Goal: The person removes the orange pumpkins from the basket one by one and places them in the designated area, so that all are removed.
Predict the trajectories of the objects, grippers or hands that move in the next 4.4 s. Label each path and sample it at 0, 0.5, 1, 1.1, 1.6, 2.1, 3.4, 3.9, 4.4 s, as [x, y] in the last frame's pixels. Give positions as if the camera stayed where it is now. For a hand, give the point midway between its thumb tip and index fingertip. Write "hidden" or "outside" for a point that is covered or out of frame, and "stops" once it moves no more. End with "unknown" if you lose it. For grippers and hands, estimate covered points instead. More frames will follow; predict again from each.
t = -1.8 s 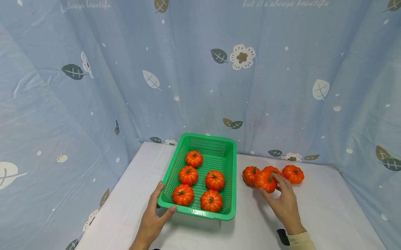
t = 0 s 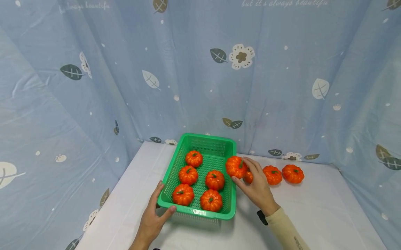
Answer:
small orange pumpkin: [236, 167] [233, 163] [231, 159] [229, 158] [223, 157] [219, 154] [216, 160] stops
right hand: [236, 169] [232, 164] [229, 160] [228, 161] [221, 158] [217, 155] [212, 160] stops

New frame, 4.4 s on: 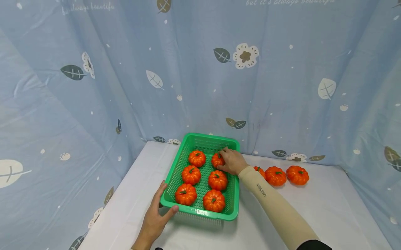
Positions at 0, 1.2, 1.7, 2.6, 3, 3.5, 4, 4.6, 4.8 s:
right hand: [217, 161] [216, 156] [221, 154] [257, 158] [280, 166] [303, 174] [301, 175] stops

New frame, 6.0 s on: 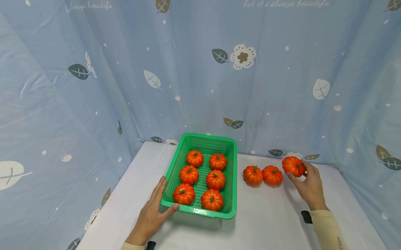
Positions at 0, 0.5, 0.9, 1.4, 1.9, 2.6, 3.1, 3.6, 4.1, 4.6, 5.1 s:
small orange pumpkin: [293, 167] [279, 164] [264, 163] [246, 159] [236, 158] [223, 152] [215, 149] [209, 150] stops
right hand: [296, 169] [281, 165] [265, 164] [247, 161] [235, 160] [222, 153] [213, 150] [207, 151] stops

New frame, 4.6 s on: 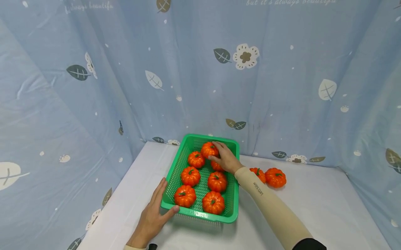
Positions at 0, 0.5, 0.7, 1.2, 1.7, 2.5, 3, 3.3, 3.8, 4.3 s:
right hand: [209, 150] [209, 151] [209, 151] [213, 150] [233, 151] [267, 164] [280, 172] [279, 177] stops

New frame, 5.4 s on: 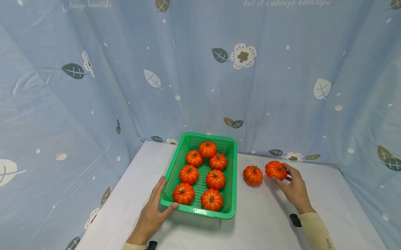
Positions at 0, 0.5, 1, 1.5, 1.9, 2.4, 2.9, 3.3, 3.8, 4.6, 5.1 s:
small orange pumpkin: [276, 170] [270, 169] [260, 169] [250, 168] [245, 166] [238, 165] [230, 163] [221, 161] [211, 159] [204, 163] [204, 164]
right hand: [279, 172] [273, 171] [262, 171] [252, 170] [246, 169] [239, 167] [231, 165] [222, 164] [211, 159] [203, 163] [203, 164]

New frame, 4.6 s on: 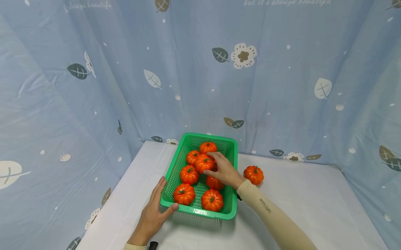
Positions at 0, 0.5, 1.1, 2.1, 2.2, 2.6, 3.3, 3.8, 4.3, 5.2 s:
right hand: [203, 163] [203, 165] [204, 165] [223, 160] [227, 160] [242, 162] [256, 170] [255, 174] stops

